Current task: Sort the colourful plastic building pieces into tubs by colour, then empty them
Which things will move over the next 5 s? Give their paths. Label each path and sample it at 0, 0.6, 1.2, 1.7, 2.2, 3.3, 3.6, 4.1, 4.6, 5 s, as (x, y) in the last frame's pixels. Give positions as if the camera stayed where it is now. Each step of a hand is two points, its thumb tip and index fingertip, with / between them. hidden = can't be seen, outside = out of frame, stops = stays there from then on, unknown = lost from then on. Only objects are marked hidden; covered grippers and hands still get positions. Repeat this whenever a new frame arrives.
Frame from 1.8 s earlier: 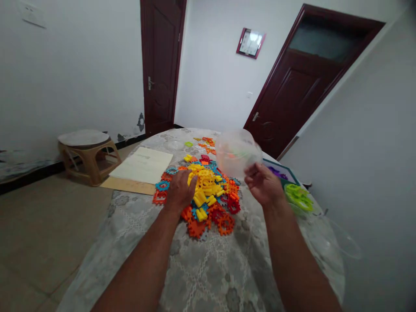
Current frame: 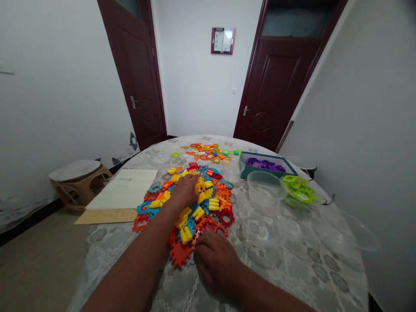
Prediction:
bunch of yellow building pieces: (192, 194) (195, 192) (199, 190) (193, 188) stops
right hand: (200, 256)/(196, 261) (200, 258)/(196, 260) (200, 259)/(196, 259) (208, 238)/(201, 235) (205, 240)/(200, 231) (327, 201)/(314, 195) (321, 203)/(313, 200) (312, 203)/(310, 201) (312, 200)/(310, 200) (319, 200)/(313, 198)

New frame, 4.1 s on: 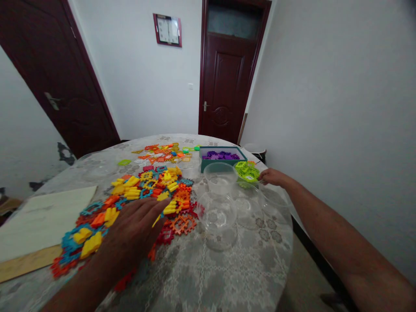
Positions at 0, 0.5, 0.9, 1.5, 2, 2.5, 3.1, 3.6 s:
clear round plastic tub: (247, 174) (247, 174) (247, 174) (248, 175) (254, 172) (247, 165) (193, 176) (128, 189)
bunch of lime green building pieces: (247, 172) (247, 172) (247, 171) (248, 173) (254, 170) (247, 162) (189, 183) (134, 202)
left hand: (162, 220)/(173, 203) (204, 182)/(205, 180) (199, 180)/(199, 178) (202, 181)/(201, 179) (197, 183)/(198, 179) (119, 268)/(118, 247) outside/(79, 284) (120, 275)/(102, 248)
right hand: (259, 183)/(257, 182) (259, 180)/(257, 181) (263, 179)/(260, 179) (265, 180)/(260, 179) (273, 176)/(269, 177) (271, 171)/(266, 171) unknown

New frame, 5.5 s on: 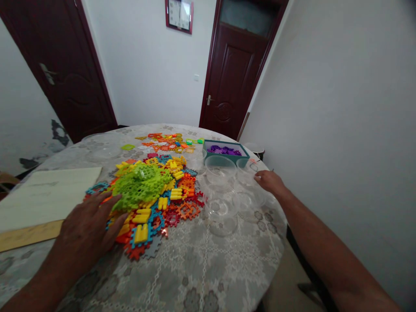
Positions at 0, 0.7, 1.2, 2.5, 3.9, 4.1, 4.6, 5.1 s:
bunch of lime green building pieces: (141, 184) (150, 182) (156, 177) (156, 182) (159, 179) (161, 178) (159, 179) (145, 187)
left hand: (123, 214)/(124, 191) (142, 191)/(139, 180) (163, 188)/(150, 169) (157, 169)/(147, 164) (149, 198)/(153, 186) (150, 186)/(152, 178) (138, 193)/(141, 184) (112, 266)/(99, 239)
right hand: (256, 178)/(255, 178) (178, 239)/(167, 225) (154, 231)/(150, 216) (156, 231)/(149, 215) (159, 222)/(158, 208) (159, 222)/(158, 207) (164, 216)/(165, 202) (166, 213)/(166, 202)

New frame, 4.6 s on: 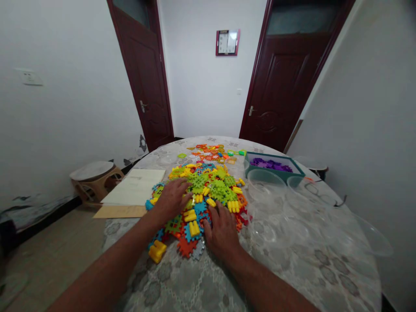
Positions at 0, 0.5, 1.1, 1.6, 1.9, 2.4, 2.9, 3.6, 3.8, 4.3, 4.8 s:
teal rectangular box: (272, 167) (272, 167) (272, 167) (272, 167) (272, 167) (272, 167) (272, 167) (270, 164) (275, 159) (267, 151) (199, 189)
bunch of lime green building pieces: (205, 185) (194, 190) stops
bunch of purple building pieces: (271, 165) (271, 165) (271, 165) (271, 165) (271, 165) (271, 165) (271, 165) (266, 159) (271, 154) hidden hidden
left hand: (190, 194)/(192, 187) (170, 250)/(164, 225) (185, 245)/(183, 220) (258, 273)/(248, 269) (256, 278)/(242, 270) (256, 275)/(243, 268) (253, 272)/(241, 269) (257, 274)/(244, 272) (259, 276)/(244, 272) (255, 267)/(243, 270) (182, 248)/(183, 243)
right hand: (207, 220)/(209, 207) (210, 218)/(210, 207) (223, 209)/(218, 202) (244, 167)/(241, 165) (239, 172)/(236, 169) (235, 172)/(232, 173) (274, 164)/(270, 165) (280, 168)/(280, 168) (284, 163)/(284, 162) (277, 150)/(276, 147) (210, 181)/(211, 180)

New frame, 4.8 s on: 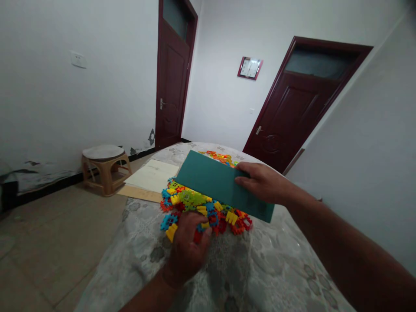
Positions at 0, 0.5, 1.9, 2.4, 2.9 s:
teal rectangular box: (222, 185) (205, 189) (227, 182) (234, 173) (242, 161)
left hand: (207, 227)/(208, 224) (185, 216)/(176, 198) (198, 230)/(188, 202) (202, 228)/(192, 202) (201, 227)/(193, 203)
right hand: (237, 180)/(236, 180) (215, 168)/(220, 174) (233, 175)/(232, 177) unknown

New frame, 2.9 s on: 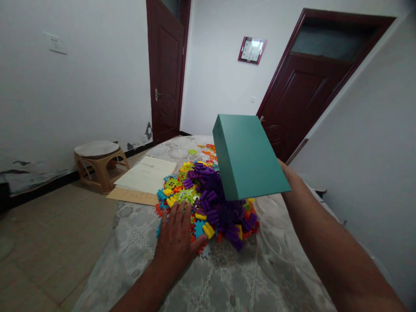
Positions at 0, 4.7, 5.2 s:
teal rectangular box: (248, 157) (283, 180) (283, 180)
right hand: (250, 152)/(247, 158) (342, 215)/(338, 213) (372, 276)/(359, 258)

